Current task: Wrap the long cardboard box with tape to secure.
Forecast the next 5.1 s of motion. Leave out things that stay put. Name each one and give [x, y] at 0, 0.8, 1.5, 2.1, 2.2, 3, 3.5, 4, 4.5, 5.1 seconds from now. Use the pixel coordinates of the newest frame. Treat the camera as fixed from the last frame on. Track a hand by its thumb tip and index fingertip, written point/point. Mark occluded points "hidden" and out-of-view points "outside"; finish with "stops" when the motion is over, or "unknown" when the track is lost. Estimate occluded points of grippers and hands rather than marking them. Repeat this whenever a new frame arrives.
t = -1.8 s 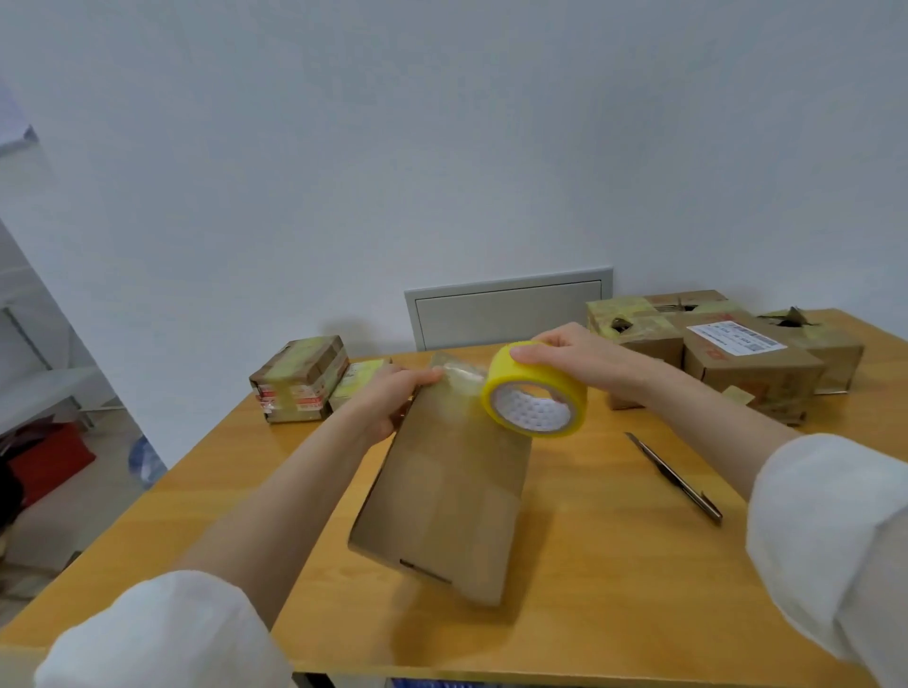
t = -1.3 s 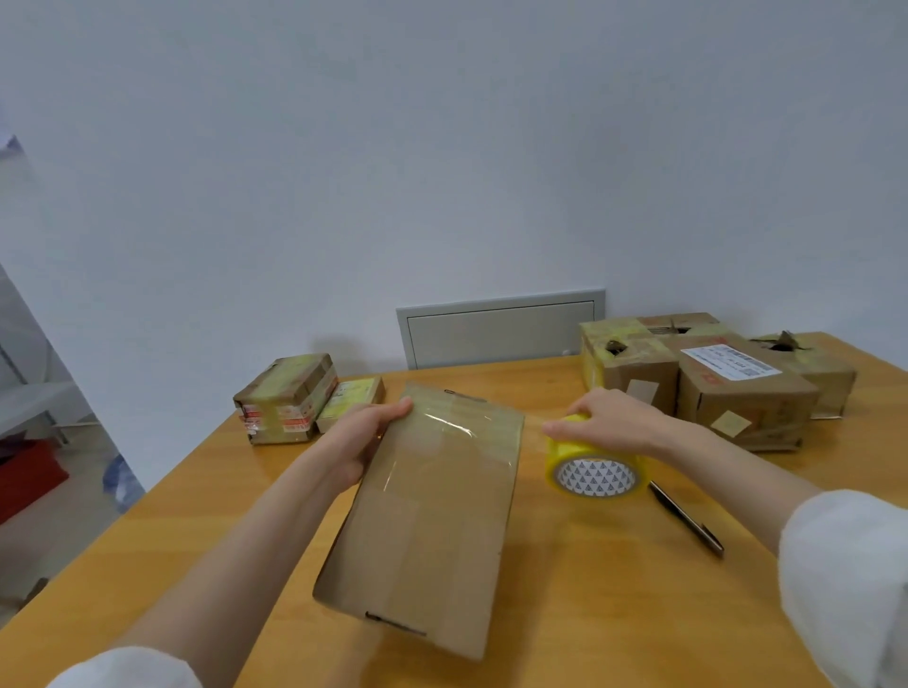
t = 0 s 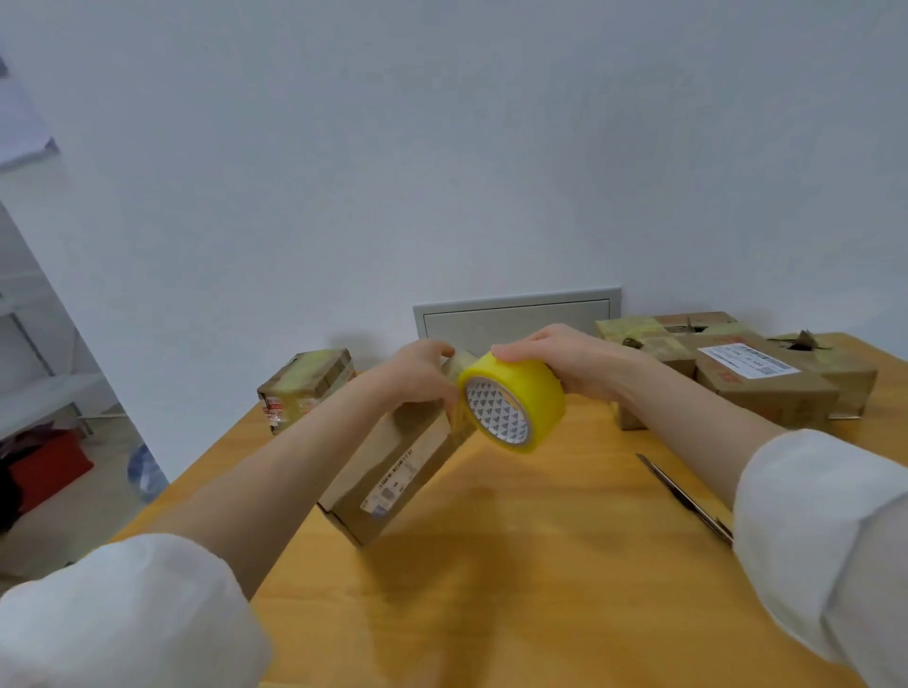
long flat cardboard box: [397, 457] [416, 487] [413, 480] [412, 486] [410, 488] [449, 502] [435, 517] [445, 533] [429, 523] [428, 458]
yellow tape roll: [509, 401] [502, 401] [556, 472] [545, 475] [545, 471] [605, 458] [564, 470] [559, 476] [548, 468] [520, 374]
left hand: [456, 401]/[453, 351] [451, 406]/[467, 383] [442, 401]/[449, 370] [458, 382]/[432, 379] [452, 380]/[430, 381] [433, 393]/[432, 405] [419, 413]/[413, 417] [516, 511]/[504, 438] [508, 531]/[486, 465] [471, 413]/[467, 385]
right hand: [485, 352]/[498, 367] [500, 361]/[499, 384] [528, 422]/[534, 444] [504, 429]/[535, 454] [511, 429]/[548, 453] [542, 412]/[566, 403] [507, 425]/[542, 439] [524, 419]/[550, 438] [540, 465]/[546, 438] [490, 342]/[506, 319]

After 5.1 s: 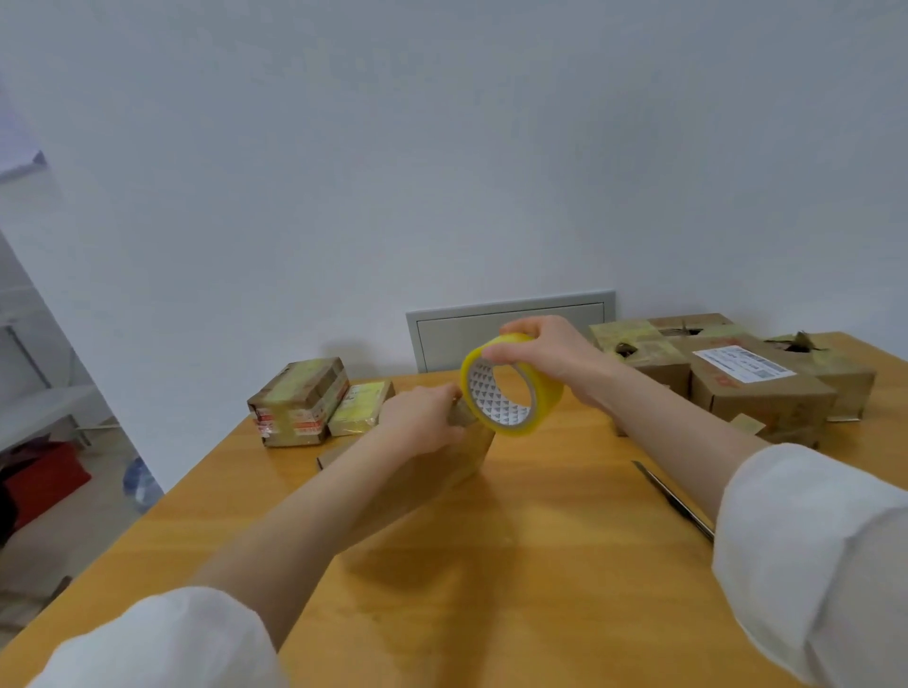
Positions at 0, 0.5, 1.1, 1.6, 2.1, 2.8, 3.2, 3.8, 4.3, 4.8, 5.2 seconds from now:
long flat cardboard box: [418, 471] [401, 493] [397, 495] [411, 498] [429, 508] [432, 512] [437, 528] [425, 528] [415, 493] stops
yellow tape roll: [509, 384] [518, 444] [519, 485] [514, 487] [535, 429] [607, 461] [585, 469] [553, 473] [516, 420] [506, 428] [544, 481]
left hand: [462, 424]/[458, 395] [438, 414]/[432, 397] [441, 415]/[450, 384] [454, 397]/[430, 391] [437, 386]/[437, 408] [409, 400]/[415, 419] [406, 420]/[416, 438] [477, 436]/[418, 405] [460, 421]/[450, 389] [450, 416]/[449, 384] [456, 412]/[450, 385]
right hand: [478, 352]/[495, 328] [496, 426]/[491, 386] [488, 458]/[484, 435] [474, 460]/[473, 438] [529, 388]/[524, 410] [542, 422]/[574, 415] [518, 429]/[565, 444] [498, 431]/[538, 449] [501, 380]/[509, 388] [499, 389]/[498, 394] [507, 438]/[534, 432]

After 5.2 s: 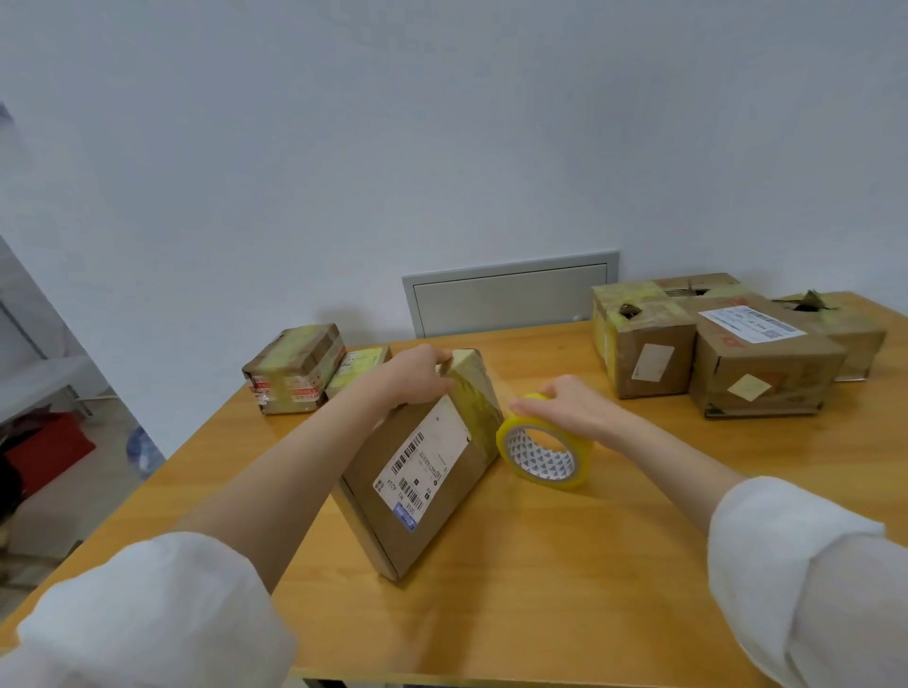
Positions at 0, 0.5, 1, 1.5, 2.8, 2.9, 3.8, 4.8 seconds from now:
long flat cardboard box: [418, 462] [429, 469] [426, 478] [402, 508] [397, 527] stops
yellow tape roll: [545, 444] [546, 437] [593, 425] [570, 447] [586, 437] [582, 434] [585, 446] [575, 438]
left hand: [455, 376]/[449, 348] [473, 357]/[453, 359] [419, 356]/[416, 363] [394, 395]/[394, 414] [460, 468]/[435, 423] [459, 464]/[433, 420] [456, 464]/[453, 416] [523, 405]/[538, 392]
right hand: [508, 401]/[535, 395] [531, 404]/[539, 416] [540, 375]/[560, 378] [504, 408]/[552, 425] [521, 411]/[540, 397] [518, 405]/[538, 393] [524, 408]/[546, 408] [669, 452]/[676, 453]

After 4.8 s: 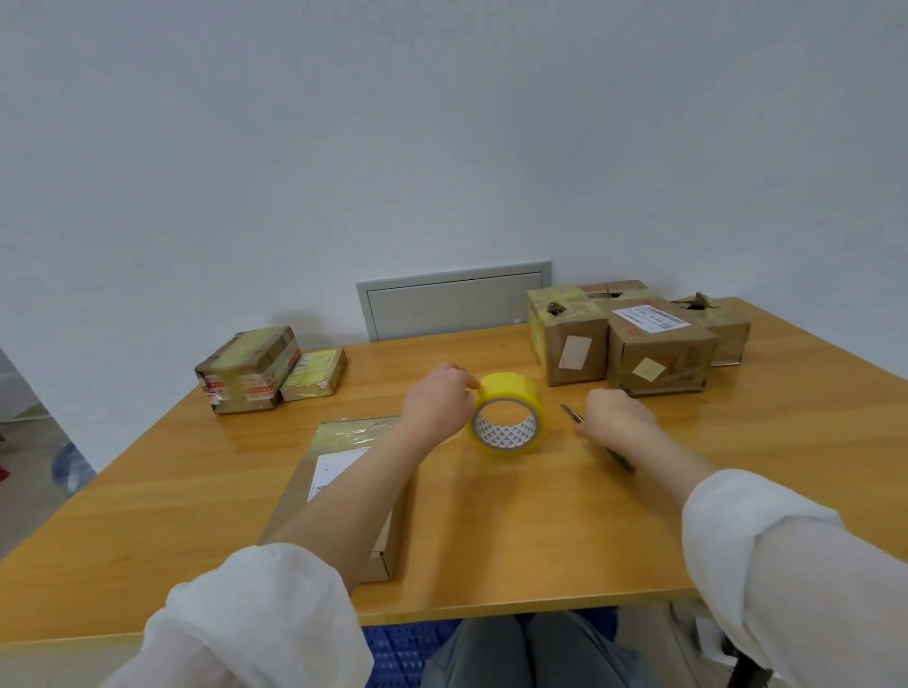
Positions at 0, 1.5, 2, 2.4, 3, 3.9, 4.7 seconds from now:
yellow tape roll: [506, 413] [503, 413] [500, 416] [504, 412] [529, 419] [532, 413] [519, 406]
metal utility knife: [597, 438] [405, 419] [405, 400] [401, 408] [392, 403] [400, 409] [391, 401]
left hand: [462, 386]/[476, 376] [391, 426]/[395, 423] [410, 418]/[403, 415] [409, 427]/[398, 425] [415, 422]/[401, 418] [393, 418]/[409, 426] [396, 403]/[396, 415]
right hand: [584, 423]/[591, 424] [463, 409]/[476, 386] [468, 400]/[472, 388] [462, 401]/[475, 387] [471, 404]/[482, 400] [471, 397]/[479, 401] [458, 396]/[469, 389]

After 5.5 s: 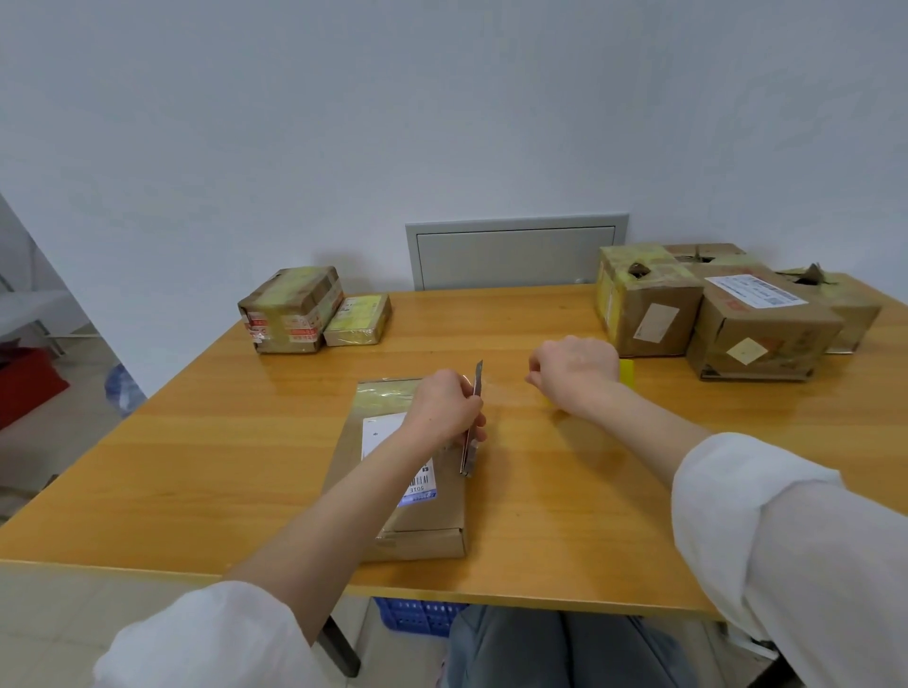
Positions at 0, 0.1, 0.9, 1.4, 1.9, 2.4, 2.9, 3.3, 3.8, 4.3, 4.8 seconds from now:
long flat cardboard box: [397, 467] [397, 467] [397, 467] [397, 467] [397, 467] [397, 467] [397, 467] [397, 467] [400, 463] [434, 398] [462, 340]
yellow tape roll: [596, 380] [597, 381] [598, 378] [587, 382] [588, 373] [597, 379] [630, 361] [665, 394] stops
metal utility knife: [472, 420] [474, 420] [498, 435] [495, 425] [520, 439] stops
left hand: [468, 401]/[478, 409] [469, 401]/[480, 409] [490, 416]/[499, 431] [503, 406]/[493, 420] [549, 343]/[530, 315] [575, 321]/[570, 321] [604, 329]/[601, 336] [446, 354]/[461, 348] [381, 413]/[383, 405] [408, 342]/[383, 329] [432, 330]/[422, 324]
right hand: [526, 362]/[535, 362] [528, 360]/[536, 361] [536, 357]/[537, 366] [551, 338]/[552, 345] [563, 327]/[560, 335] [570, 320]/[581, 326] [603, 352]/[599, 317] [562, 390]/[571, 346] [424, 414]/[453, 392] [466, 343]/[471, 323] [500, 271]/[508, 284]

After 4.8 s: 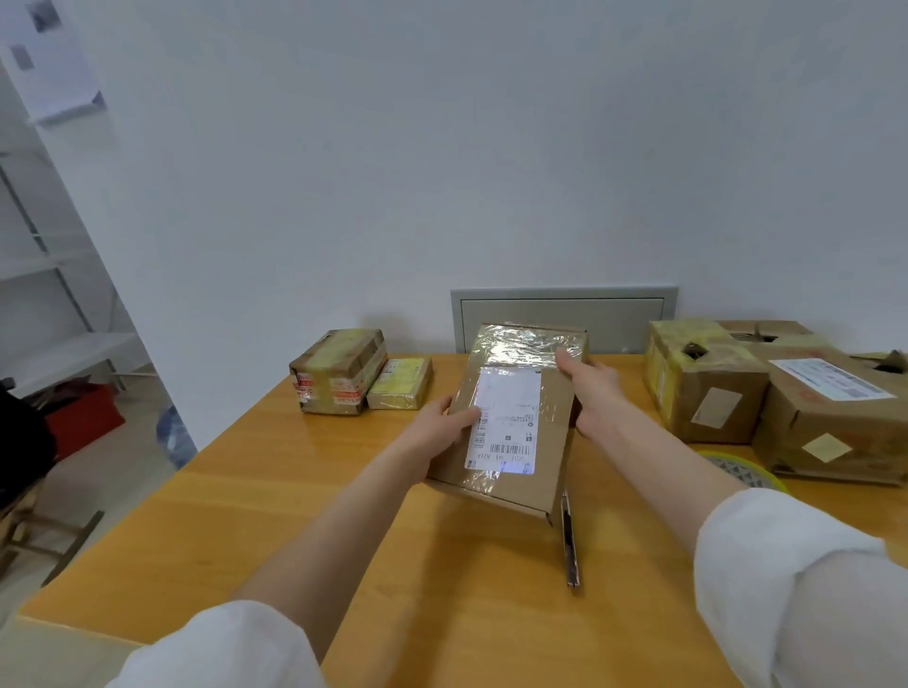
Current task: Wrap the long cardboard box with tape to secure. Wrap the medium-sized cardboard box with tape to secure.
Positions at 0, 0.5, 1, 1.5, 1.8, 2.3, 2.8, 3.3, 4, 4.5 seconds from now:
long flat cardboard box: [508, 420] [462, 375] [455, 385] [444, 392] stops
medium cardboard box with yellow tape and a hole: [704, 380] [704, 380] [704, 380] [704, 380] [704, 380] [701, 381] [613, 388] [578, 394] [551, 387] [525, 385]
left hand: [477, 408]/[467, 398] [436, 380]/[426, 377] [433, 391]/[442, 390] [461, 390]/[465, 373] [554, 389]/[556, 371] [678, 364]/[664, 352] [594, 366]/[603, 376] [541, 359]/[523, 363] [508, 341]/[483, 343] [468, 332]/[469, 353]
right hand: [549, 349]/[556, 361] [490, 392]/[504, 383] [483, 392]/[486, 392] [499, 391]/[503, 373] [584, 379]/[580, 367] [727, 362]/[736, 356] [611, 366]/[647, 347] [613, 395]/[638, 355] [575, 381]/[591, 350] [565, 365]/[575, 344]

